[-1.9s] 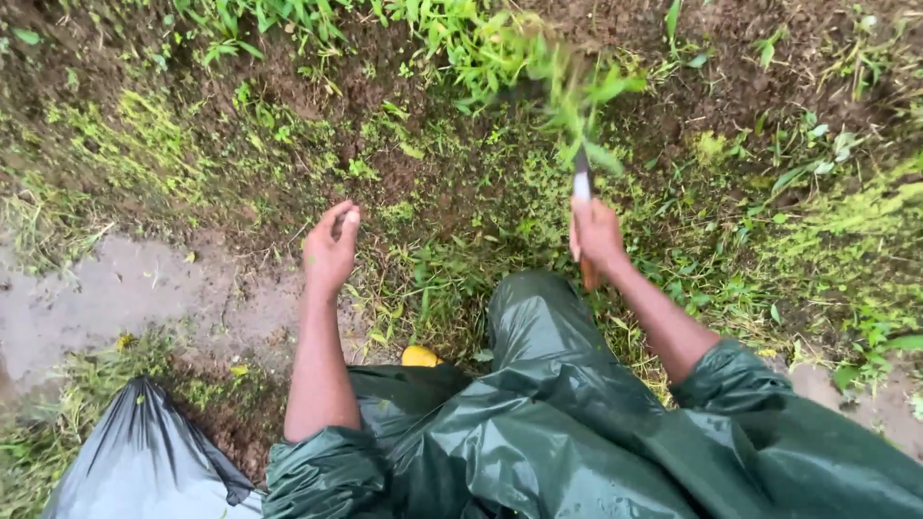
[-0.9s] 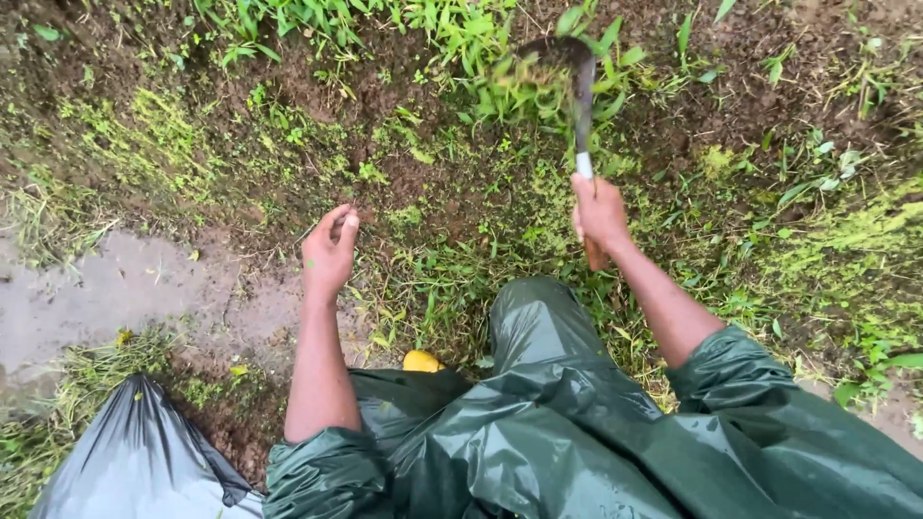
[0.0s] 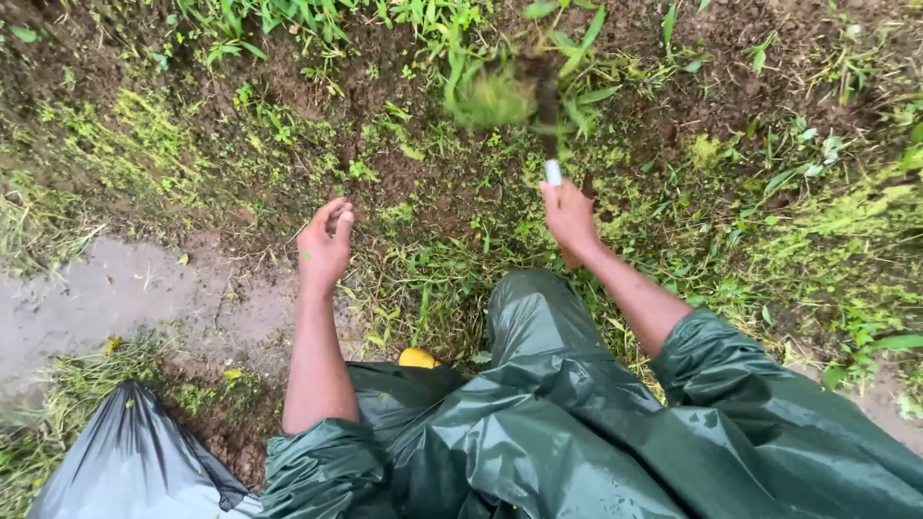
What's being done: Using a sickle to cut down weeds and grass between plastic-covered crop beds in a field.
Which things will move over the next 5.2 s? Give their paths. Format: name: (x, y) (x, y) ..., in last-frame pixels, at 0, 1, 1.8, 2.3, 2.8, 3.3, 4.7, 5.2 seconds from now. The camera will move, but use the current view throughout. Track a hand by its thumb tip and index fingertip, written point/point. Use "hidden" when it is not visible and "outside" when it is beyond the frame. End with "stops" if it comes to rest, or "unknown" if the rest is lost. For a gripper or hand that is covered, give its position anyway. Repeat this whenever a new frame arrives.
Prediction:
curved sickle with wooden handle: (549, 147) (561, 143) (654, 105) (653, 124) (600, 144) (564, 143) (649, 123) (626, 106)
right hand: (555, 177)/(551, 196) (548, 187)/(550, 206) (602, 151)/(588, 172) (624, 162)/(608, 184) (603, 177)/(591, 196) (571, 166)/(562, 181) (614, 158)/(598, 174) (591, 146)/(572, 173)

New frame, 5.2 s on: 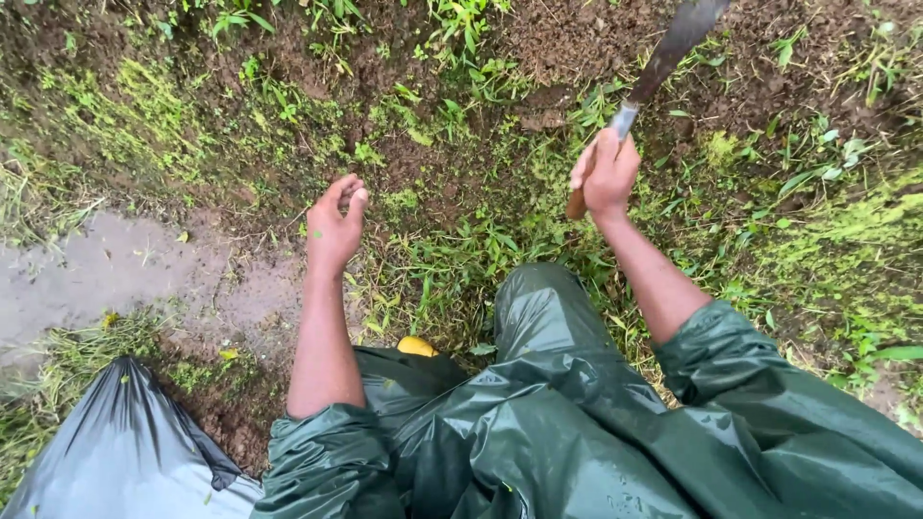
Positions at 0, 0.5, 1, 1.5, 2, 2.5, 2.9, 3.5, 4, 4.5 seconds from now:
curved sickle with wooden handle: (642, 92) (636, 83) (671, 98) (659, 113) (666, 118) (690, 103) (648, 137) (715, 124) (703, 124) (683, 117)
right hand: (603, 134)/(581, 161) (606, 126)/(579, 156) (634, 142)/(608, 170) (634, 156)/(612, 183) (651, 155)/(626, 184) (663, 140)/(635, 170) (641, 174)/(622, 203) (683, 163)/(648, 188) (669, 164)/(637, 187) (655, 154)/(628, 178)

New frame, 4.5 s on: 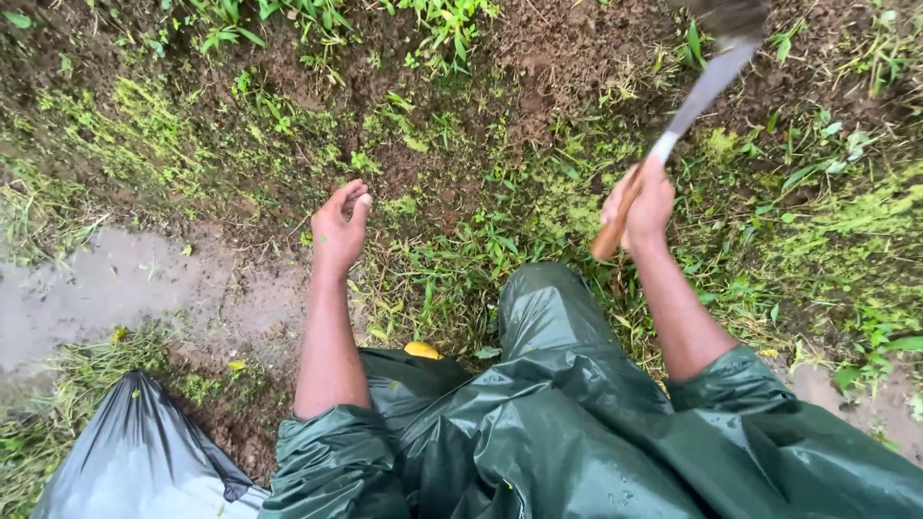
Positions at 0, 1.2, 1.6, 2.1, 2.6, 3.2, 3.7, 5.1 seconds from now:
curved sickle with wooden handle: (681, 123) (606, 33) (635, 70) (585, 56) outside outside outside outside
left hand: (368, 200)/(361, 185) (309, 350)/(317, 338) (237, 295)/(240, 281) (193, 50)/(159, 2) outside outside outside (165, 27)/outside
right hand: (653, 160)/(627, 185) (570, 39)/(535, 36) (582, 75)/(544, 66) (544, 54)/(502, 60) outside outside/(468, 15) (504, 6)/(469, 23) outside

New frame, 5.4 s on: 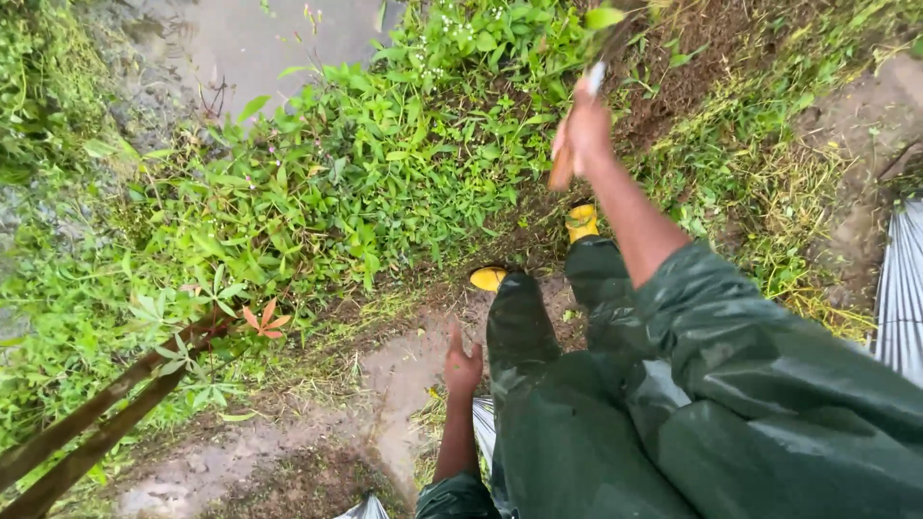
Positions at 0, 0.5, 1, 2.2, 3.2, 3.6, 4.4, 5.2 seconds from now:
curved sickle with wooden handle: (600, 68) (606, 92) (579, 134) (542, 230) (589, 212) (591, 171) (623, 106) (544, 129)
left hand: (479, 345)/(457, 324) (527, 386)/(509, 376) (527, 392)/(514, 381) (526, 403)/(514, 387) (572, 386)/(560, 373) (585, 386)/(565, 370) (589, 390)/(567, 371) (594, 391)/(579, 369)
right hand: (579, 92)/(567, 112) (588, 122)/(574, 144) (573, 167)/(562, 190) (545, 255)/(542, 276) (591, 232)/(594, 260) (590, 196)/(590, 227) (619, 136)/(605, 159) (547, 152)/(542, 174)

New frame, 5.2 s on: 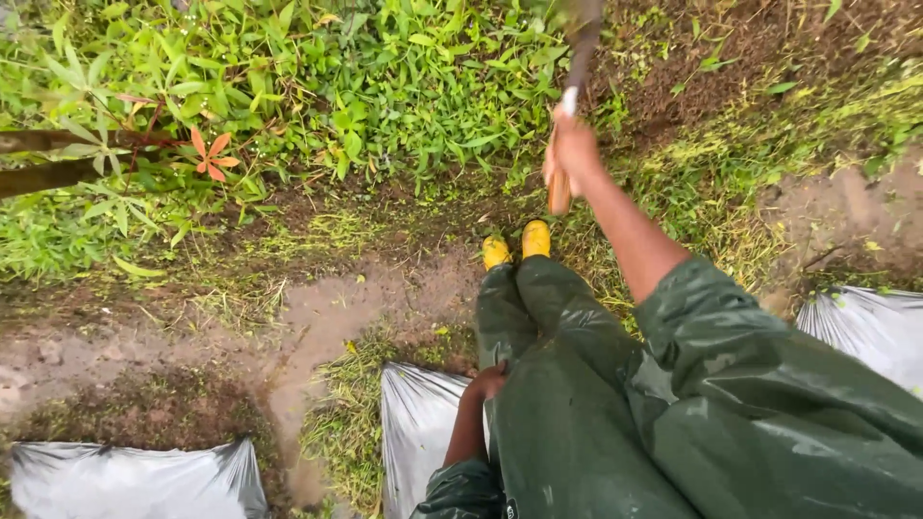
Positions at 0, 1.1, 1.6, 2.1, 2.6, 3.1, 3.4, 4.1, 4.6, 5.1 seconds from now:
curved sickle with wooden handle: (575, 81) (569, 84) (550, 116) (530, 162) (524, 172) (562, 165) (644, 111) (537, 167) (534, 168) (522, 151)
right hand: (569, 106)/(556, 128) (561, 110)/(554, 132) (548, 140)/(547, 163) (529, 185)/(530, 208) (527, 187)/(528, 211) (568, 182)/(564, 205) (625, 131)/(606, 149) (545, 179)/(541, 197) (547, 174)/(541, 197) (527, 168)/(522, 190)

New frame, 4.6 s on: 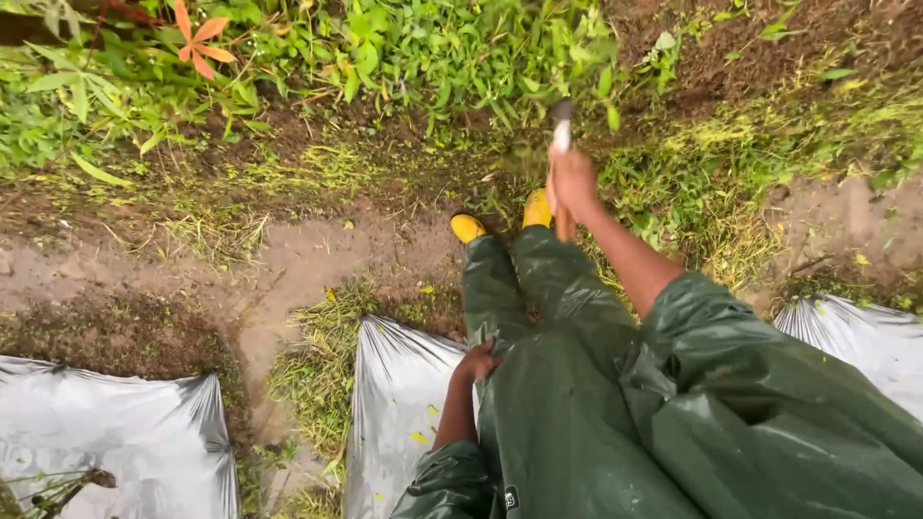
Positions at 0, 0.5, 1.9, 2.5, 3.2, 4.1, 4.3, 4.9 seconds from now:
curved sickle with wooden handle: (562, 127) (554, 104) (572, 23) (536, 98) (580, 127) (559, 132) (598, 58) (564, 71)
left hand: (508, 356)/(496, 337) (506, 356)/(494, 335) (494, 360)/(499, 343) (496, 359)/(500, 352) (487, 355)/(494, 339) (490, 352)/(494, 339) stops
right hand: (576, 136)/(564, 160) (556, 125)/(547, 149) (547, 63)/(528, 83) (540, 123)/(532, 148) (573, 160)/(558, 187) (548, 156)/(547, 183) (575, 97)/(554, 120) (541, 108)/(527, 127)

